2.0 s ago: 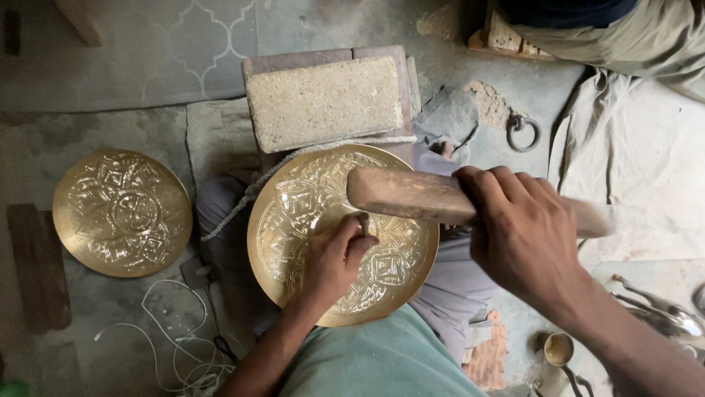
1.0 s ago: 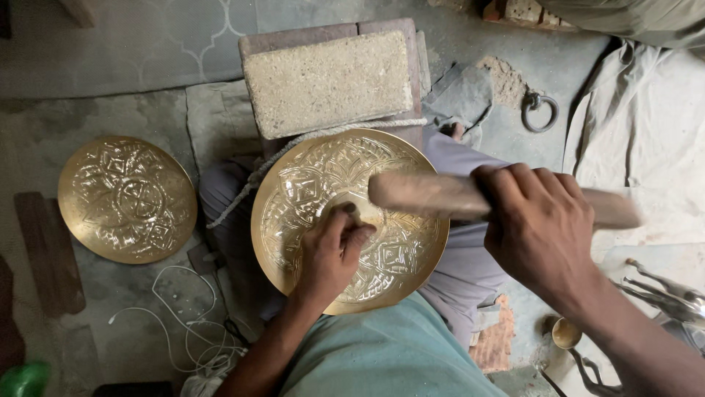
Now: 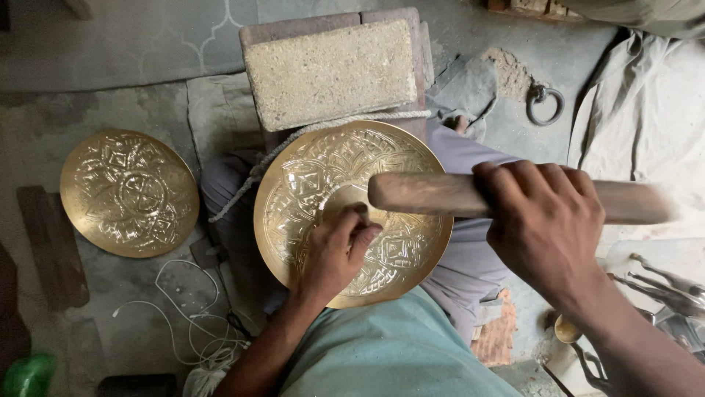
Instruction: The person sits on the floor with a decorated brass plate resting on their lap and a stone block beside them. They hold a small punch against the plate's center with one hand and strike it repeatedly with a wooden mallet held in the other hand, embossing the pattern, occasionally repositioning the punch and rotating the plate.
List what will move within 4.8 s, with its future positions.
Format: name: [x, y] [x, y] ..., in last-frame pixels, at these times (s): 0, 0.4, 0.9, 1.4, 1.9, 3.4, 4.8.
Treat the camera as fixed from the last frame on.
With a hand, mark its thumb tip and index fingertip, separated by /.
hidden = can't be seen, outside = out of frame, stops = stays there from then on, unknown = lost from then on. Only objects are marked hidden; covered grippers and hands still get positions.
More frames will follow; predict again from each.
wooden mallet stick: [515, 198] [521, 200] [500, 191] [509, 194] [510, 186] [512, 205] [442, 235]
small metal punch: [360, 213] [358, 224] [381, 212] [382, 210] [383, 211] [378, 215] [350, 203]
left hand: [379, 226]/[369, 217] [378, 230]/[363, 224] [387, 230]/[381, 209] [389, 229]/[382, 215] [387, 230]/[382, 211] [383, 237]/[370, 226] [352, 228]/[346, 210]
right hand: [499, 188]/[484, 170] [473, 188]/[465, 171] [512, 205]/[494, 163] [506, 198]/[486, 170] [503, 201]/[508, 161] [503, 205]/[490, 181] [445, 242]/[436, 213]

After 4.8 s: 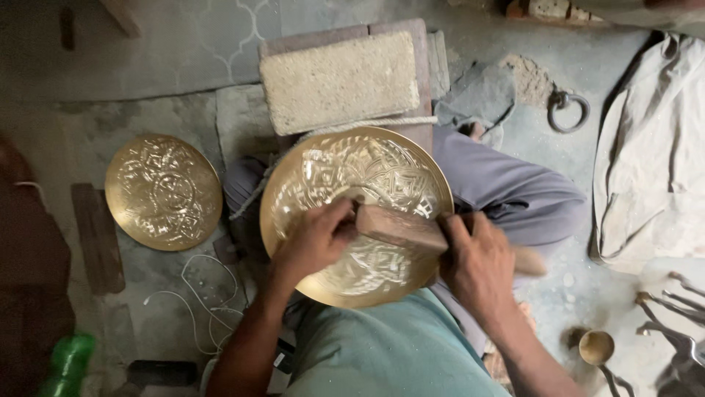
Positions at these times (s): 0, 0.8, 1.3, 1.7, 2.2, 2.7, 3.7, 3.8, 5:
wooden mallet stick: [446, 239] [462, 206] [457, 168] [529, 194] [516, 225] [495, 191] [535, 197] [535, 194] [532, 236]
small metal punch: [357, 205] [335, 230] [358, 223] [378, 218] [389, 209] [383, 216] [403, 206] [404, 204] [410, 227]
left hand: [359, 230]/[353, 213] [360, 235]/[345, 223] [366, 238]/[357, 234] [385, 228]/[380, 214] [389, 229]/[391, 215] [383, 231]/[379, 217] [401, 227]/[395, 208] [404, 226]/[395, 209] [399, 239]/[408, 226]
right hand: [450, 247]/[441, 217] [462, 228]/[463, 174] [396, 185]/[377, 162] [505, 188]/[484, 176] [519, 235]/[517, 198] [493, 203]/[490, 168] [533, 206]/[527, 169] [536, 202]/[539, 173] [503, 253]/[520, 235]

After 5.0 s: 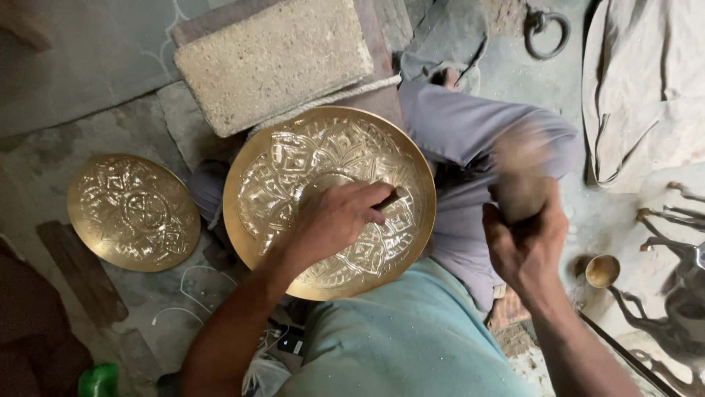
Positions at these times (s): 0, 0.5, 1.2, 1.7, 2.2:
wooden mallet stick: [522, 182] [512, 188] [422, 135] [483, 152] [485, 151]
small metal punch: [392, 197] [382, 198] [338, 202] [345, 209] [346, 204]
left hand: [383, 212]/[390, 197] [374, 211]/[378, 196] [355, 214]/[345, 212] [360, 219]/[349, 206] [360, 217]/[347, 199]
right hand: [494, 206]/[510, 183] [492, 228]/[506, 203] [450, 157]/[438, 107] [455, 147]/[440, 135] [465, 163]/[448, 129]

